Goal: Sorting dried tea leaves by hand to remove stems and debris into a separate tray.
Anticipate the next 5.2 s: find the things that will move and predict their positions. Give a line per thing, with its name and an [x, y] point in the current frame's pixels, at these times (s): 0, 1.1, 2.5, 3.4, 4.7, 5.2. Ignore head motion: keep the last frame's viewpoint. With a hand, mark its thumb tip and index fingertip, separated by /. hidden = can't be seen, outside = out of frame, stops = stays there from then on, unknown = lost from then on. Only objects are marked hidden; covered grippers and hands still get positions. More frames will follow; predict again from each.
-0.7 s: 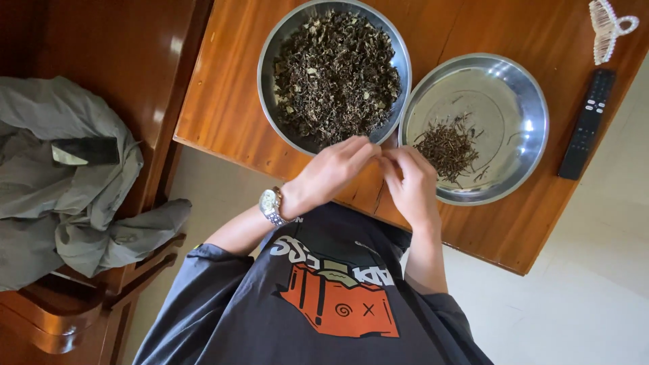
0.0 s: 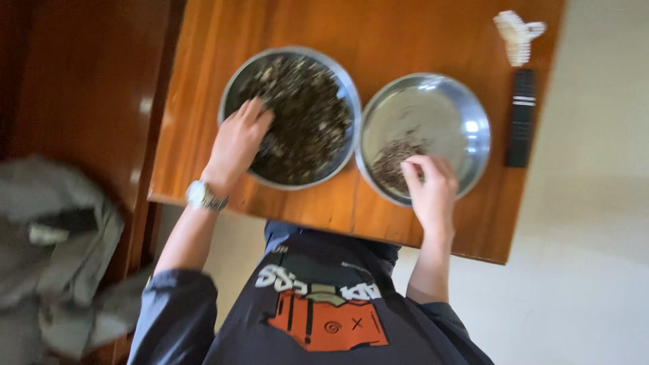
thin brown tea stem: [404, 164] [382, 164] hidden hidden hidden hidden
left hand: [267, 123]/[266, 121] [279, 136]/[279, 137] [342, 175]/[342, 174] [293, 156]/[298, 154] [294, 138]/[294, 149] [291, 124]/[293, 133]
right hand: [403, 162]/[408, 161] [382, 168]/[384, 165] [344, 172]/[347, 173] [369, 160]/[370, 156] [320, 135]/[316, 136] [312, 126]/[310, 121]

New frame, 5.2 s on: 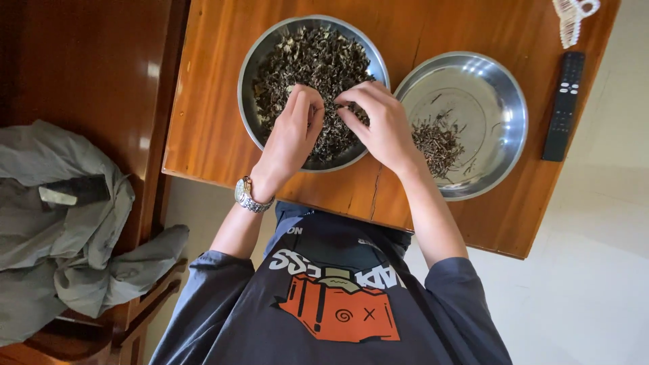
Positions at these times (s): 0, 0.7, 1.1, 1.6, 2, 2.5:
thin brown tea stem: hidden hidden [330, 110] [399, 124] [443, 145] [443, 146]
left hand: [317, 104]/[319, 115] [308, 110]/[305, 100] [314, 105]/[300, 103] [291, 106]/[304, 102] [303, 99]/[311, 108] [319, 112]/[321, 103]
right hand: [338, 107]/[336, 101] [334, 108]/[335, 100] [332, 112]/[335, 110] [403, 123]/[403, 122] [447, 144]/[447, 146] [446, 145]/[447, 144]

